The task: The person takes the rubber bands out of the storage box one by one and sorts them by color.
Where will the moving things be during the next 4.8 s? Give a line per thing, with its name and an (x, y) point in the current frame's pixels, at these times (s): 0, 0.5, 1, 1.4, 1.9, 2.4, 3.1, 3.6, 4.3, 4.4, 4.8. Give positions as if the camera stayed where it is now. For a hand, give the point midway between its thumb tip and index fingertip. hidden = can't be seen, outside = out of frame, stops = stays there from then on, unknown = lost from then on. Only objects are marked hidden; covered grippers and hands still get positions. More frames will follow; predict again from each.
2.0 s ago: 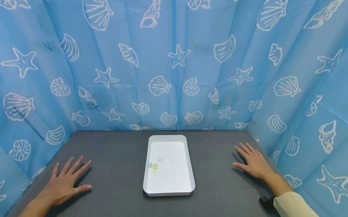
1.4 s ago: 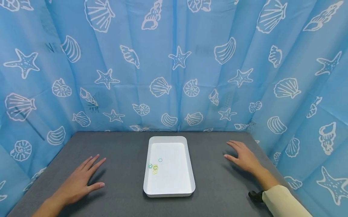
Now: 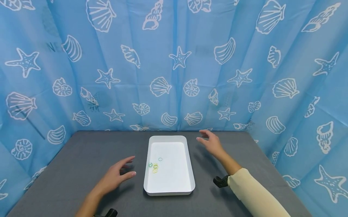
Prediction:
light blue rubber band: (160, 159) (160, 159) (160, 159) (160, 159) (160, 159) (160, 159) (160, 160) (160, 159) (171, 149) (173, 149) (186, 146)
left hand: (139, 164) (146, 164) (151, 163) (152, 166) stops
right hand: (202, 135) (190, 136) (179, 137) (170, 141) (163, 150) (164, 156) (163, 160) (164, 158) (175, 148) (177, 148) (190, 146)

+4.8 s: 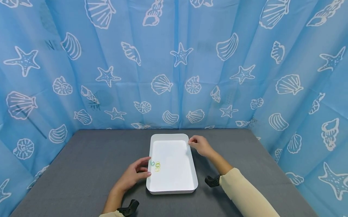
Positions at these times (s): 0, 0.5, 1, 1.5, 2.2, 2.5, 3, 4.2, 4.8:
light blue rubber band: (189, 144) (196, 147) (198, 149) (198, 148) hidden hidden hidden hidden hidden
right hand: (192, 144) (200, 147) (202, 147) (202, 147) (202, 145) (202, 144) (195, 140) (163, 155) (160, 160)

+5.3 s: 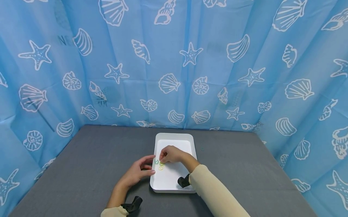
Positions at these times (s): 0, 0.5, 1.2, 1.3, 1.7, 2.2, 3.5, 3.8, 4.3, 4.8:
yellow rubber band: (162, 163) (161, 163) (163, 161) (163, 160) (169, 153) (182, 147) (205, 153) stops
right hand: (164, 162) (165, 161) (166, 159) (167, 158) (173, 152) (185, 146) (209, 152) stops

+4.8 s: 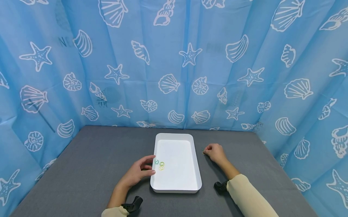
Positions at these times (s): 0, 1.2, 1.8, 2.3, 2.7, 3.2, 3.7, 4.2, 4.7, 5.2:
green rubber band: (157, 162) (157, 162) (157, 162) (157, 162) (157, 162) (157, 161) (161, 157) (169, 149) (183, 142) (195, 145)
right hand: (208, 152) (188, 140) (171, 151) (162, 156) (160, 160) (161, 160) (165, 156) (173, 149) (187, 141) (199, 143)

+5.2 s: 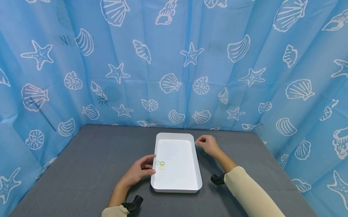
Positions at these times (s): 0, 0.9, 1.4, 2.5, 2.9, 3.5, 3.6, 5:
green rubber band: (196, 145) (207, 149) stops
right hand: (200, 143) (211, 149) (211, 148) (211, 144) (201, 141) (187, 142) (185, 144) (164, 161)

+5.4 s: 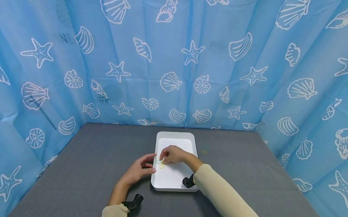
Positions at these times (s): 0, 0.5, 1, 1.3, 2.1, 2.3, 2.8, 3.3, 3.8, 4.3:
yellow rubber band: (163, 163) (162, 162) (162, 162) (164, 160) (175, 150) (179, 149) (194, 150) (204, 154) (208, 152) (209, 152)
right hand: (166, 161) (166, 161) (166, 161) (168, 159) (178, 149) (182, 148) (198, 148) (208, 153) (213, 152) (213, 151)

